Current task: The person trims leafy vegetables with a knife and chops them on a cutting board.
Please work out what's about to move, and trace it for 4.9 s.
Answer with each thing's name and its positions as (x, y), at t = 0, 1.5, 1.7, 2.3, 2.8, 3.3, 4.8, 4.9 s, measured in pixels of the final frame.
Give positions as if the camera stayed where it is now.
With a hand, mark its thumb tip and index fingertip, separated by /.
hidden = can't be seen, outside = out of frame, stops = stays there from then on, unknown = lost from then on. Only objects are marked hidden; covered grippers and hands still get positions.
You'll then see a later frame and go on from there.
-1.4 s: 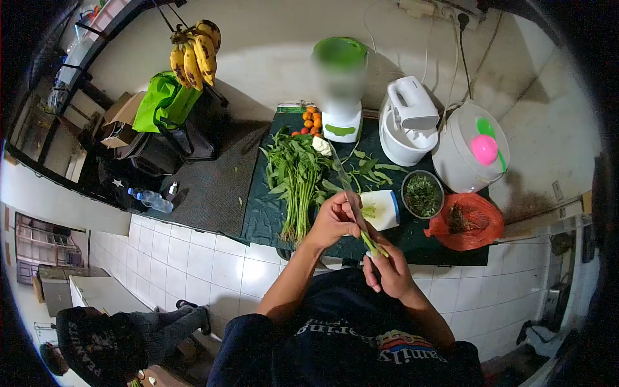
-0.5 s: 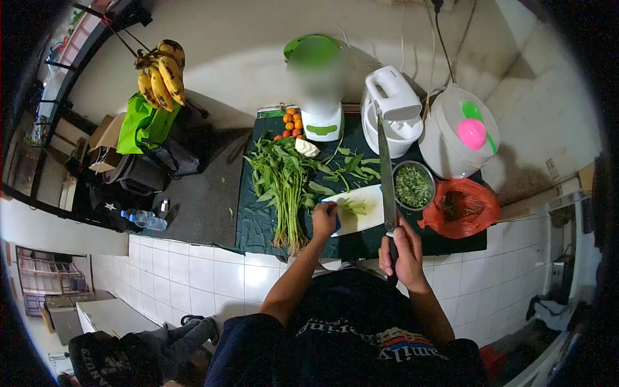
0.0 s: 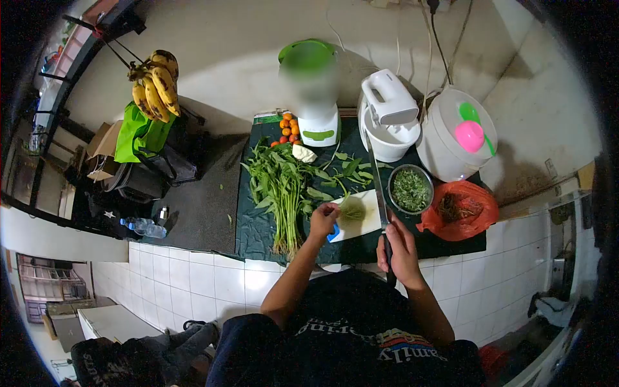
large kitchen knife: (380, 201) (365, 207) (365, 208) (363, 213) (358, 215) (350, 213) stops
short green stem piece: (341, 209) (357, 222) (356, 223) (356, 226) (352, 226) stops
left hand: (337, 211)/(336, 210) (349, 219)/(355, 216) (348, 221)/(354, 218) (349, 226)/(355, 223) (347, 227)/(352, 222) (343, 221)/(344, 204) stops
right hand: (391, 226)/(382, 207) (384, 235)/(362, 219) (384, 238)/(362, 220) (381, 244)/(362, 225) (375, 247)/(359, 225) (370, 243)/(354, 223) (365, 239)/(351, 224) (367, 239)/(352, 223)

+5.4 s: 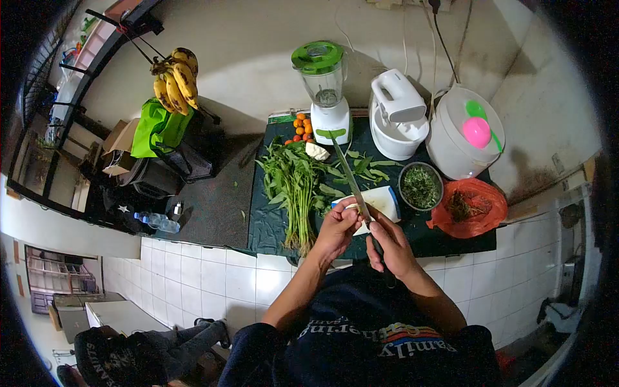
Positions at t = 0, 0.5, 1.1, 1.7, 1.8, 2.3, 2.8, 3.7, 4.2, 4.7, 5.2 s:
large kitchen knife: (358, 198) (356, 203) (354, 205) (352, 204) (351, 202) (392, 193) (404, 195) (389, 196) (370, 195) (367, 200) (365, 196)
short green stem piece: (354, 207) (354, 211) (360, 220) (357, 218) (356, 216) (366, 208) (358, 203) hidden hidden hidden hidden
short green stem piece: hidden hidden hidden hidden hidden hidden hidden (352, 195) (359, 202) (360, 218) (359, 212)
left hand: (354, 210)/(356, 199) (351, 211)/(357, 199) (345, 212)/(365, 203) (344, 204)/(366, 196) (344, 203)/(365, 194) (361, 209)/(358, 203) (354, 204)/(356, 195) (352, 199)/(351, 196) (357, 207)/(353, 203) (356, 213)/(356, 210) (351, 209)/(358, 203)
right hand: (373, 223)/(361, 209) (369, 227)/(358, 212) (366, 230)/(361, 208) (364, 226)/(358, 211) (366, 224)/(359, 209) (402, 211)/(390, 199) (413, 215)/(403, 202) (395, 216)/(388, 205) (384, 221)/(369, 206) (381, 225)/(364, 209) (382, 226)/(365, 208)

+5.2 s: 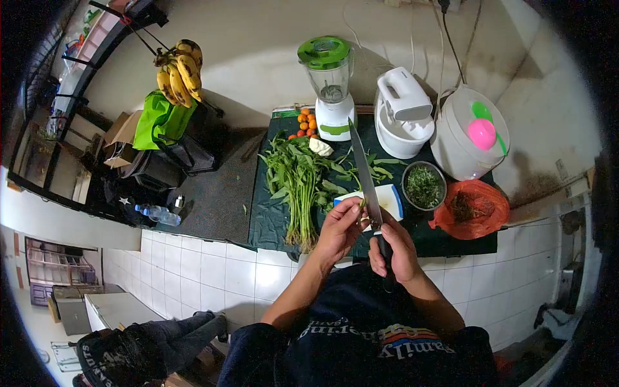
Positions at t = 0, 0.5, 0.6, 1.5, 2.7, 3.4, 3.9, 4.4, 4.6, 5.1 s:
large kitchen knife: (369, 194) (376, 194) (377, 195) (369, 201) (365, 199) (364, 203) (353, 205) stops
left hand: (355, 207)/(362, 201) (362, 207)/(369, 202) (363, 207)/(370, 202) (358, 214)/(363, 207) (357, 210)/(360, 194) (358, 212)/(360, 200) (350, 213)/(356, 196) (352, 215)/(357, 210) (351, 215)/(357, 214) (353, 218)/(360, 215)
right hand: (385, 225)/(369, 206) (392, 223)/(375, 202) (393, 223)/(376, 202) (386, 231)/(370, 210) (382, 232)/(370, 206) (381, 236)/(371, 209) (371, 240)/(363, 214) stops

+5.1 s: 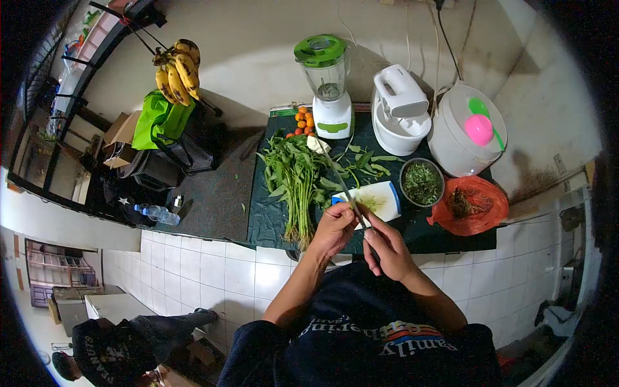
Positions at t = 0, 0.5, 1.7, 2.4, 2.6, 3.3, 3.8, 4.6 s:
large kitchen knife: (350, 200) (347, 203) (350, 214) (406, 217) (406, 215) (425, 183) (420, 172) (392, 227)
short green stem piece: (354, 213) (357, 206) (350, 222) (362, 200) hidden hidden hidden hidden
small pile of split stem strips: (368, 203) (368, 203) (368, 203) (368, 199) (367, 198) (370, 197) (375, 170) (367, 169)
left hand: (349, 212)/(357, 210) (346, 210)/(356, 188) (341, 215)/(354, 206) (364, 208)/(363, 199) (365, 211)/(364, 194) (365, 203)/(369, 198) (375, 181)/(376, 178) (351, 182)/(354, 178)
right hand: (369, 231)/(360, 209) (367, 234)/(358, 210) (369, 244)/(363, 225) (406, 246)/(407, 234) (406, 245)/(407, 232) (428, 205)/(427, 194) (427, 194)/(424, 186) (406, 241)/(405, 227)

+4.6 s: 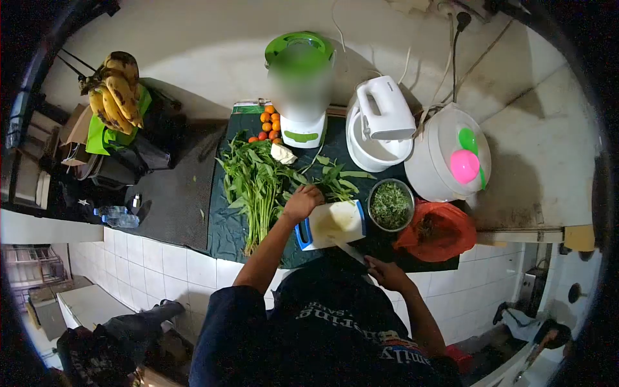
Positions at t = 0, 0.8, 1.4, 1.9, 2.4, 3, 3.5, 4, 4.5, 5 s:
large kitchen knife: (356, 255) (365, 234) (335, 216) (336, 220) (334, 240) (317, 247) (317, 245) (302, 243) (315, 242) (318, 242)
long green stem piece: (311, 191) (320, 216) (324, 216) (324, 230) (317, 254) (308, 260) (312, 262) (305, 267) (316, 267) (322, 271)
left hand: (316, 204)/(320, 200) (316, 213)/(320, 205) (316, 221)/(327, 208) (314, 234)/(325, 222) (309, 255)/(322, 245) (302, 260)/(307, 252) (302, 264)/(315, 223) (297, 268)/(302, 239) (306, 264)/(312, 233) (312, 272)/(319, 243)
right hand: (369, 272)/(369, 256) (369, 258)/(373, 241) (353, 263)/(335, 234) (348, 280)/(328, 246) (341, 306)/(322, 267) (327, 306)/(312, 271) (331, 300)/(316, 269) (320, 296)/(309, 265) (327, 297)/(319, 266) (330, 296)/(326, 264)

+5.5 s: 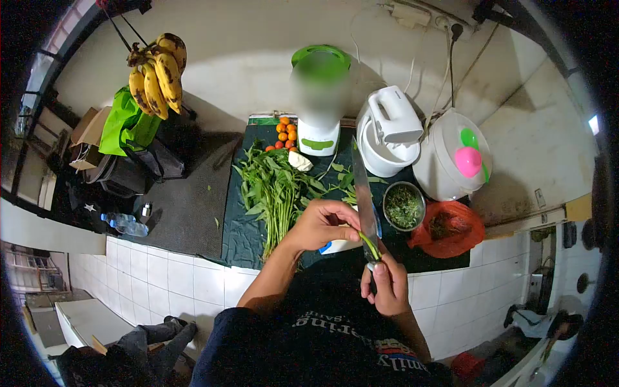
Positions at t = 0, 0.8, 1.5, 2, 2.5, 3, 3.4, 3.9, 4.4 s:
long green stem piece: (368, 242) (364, 239) (370, 241) (371, 243) (367, 241) (362, 235) (365, 224) stops
left hand: (356, 238)/(360, 223) (356, 231)/(359, 200) (357, 231)/(360, 206) (364, 234)/(367, 207) (362, 230)/(363, 207) (362, 228)/(362, 195) (365, 228)/(360, 213) (361, 227)/(356, 214) (363, 225)/(363, 185)
right hand: (375, 263)/(365, 238) (375, 256)/(367, 230) (380, 255)/(372, 229) (379, 259)/(377, 230) (379, 257)/(374, 232) (371, 258)/(367, 233) (378, 253)/(373, 228) (377, 255)/(371, 233) (379, 250)/(371, 229)

